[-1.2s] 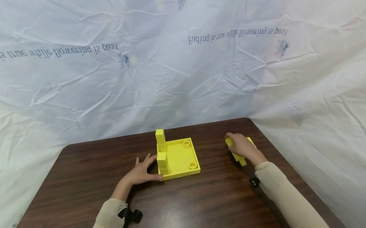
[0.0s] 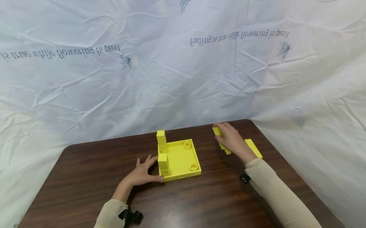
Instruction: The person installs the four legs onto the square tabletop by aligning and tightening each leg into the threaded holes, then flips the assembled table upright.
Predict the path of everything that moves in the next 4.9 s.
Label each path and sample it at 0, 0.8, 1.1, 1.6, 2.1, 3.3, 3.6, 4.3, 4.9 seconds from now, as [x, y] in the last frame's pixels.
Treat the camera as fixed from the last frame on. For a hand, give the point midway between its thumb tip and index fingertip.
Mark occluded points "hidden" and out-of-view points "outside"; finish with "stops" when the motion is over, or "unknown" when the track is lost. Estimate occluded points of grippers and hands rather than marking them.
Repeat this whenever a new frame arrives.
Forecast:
yellow square table leg: [221, 140] [213, 135] [211, 132] [208, 129] [206, 129] [191, 132] [189, 133] [187, 134] [186, 135]
right hand: [216, 132] [208, 127] [206, 125] [205, 123] [203, 124] [189, 127] [188, 128] [186, 128] [185, 130]

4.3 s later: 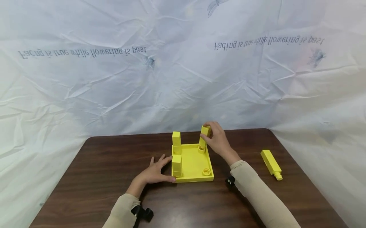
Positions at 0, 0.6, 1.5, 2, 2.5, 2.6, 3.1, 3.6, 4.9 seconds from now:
right hand: [203, 131] [201, 133] [200, 134] [200, 135] [200, 135] [200, 135] stops

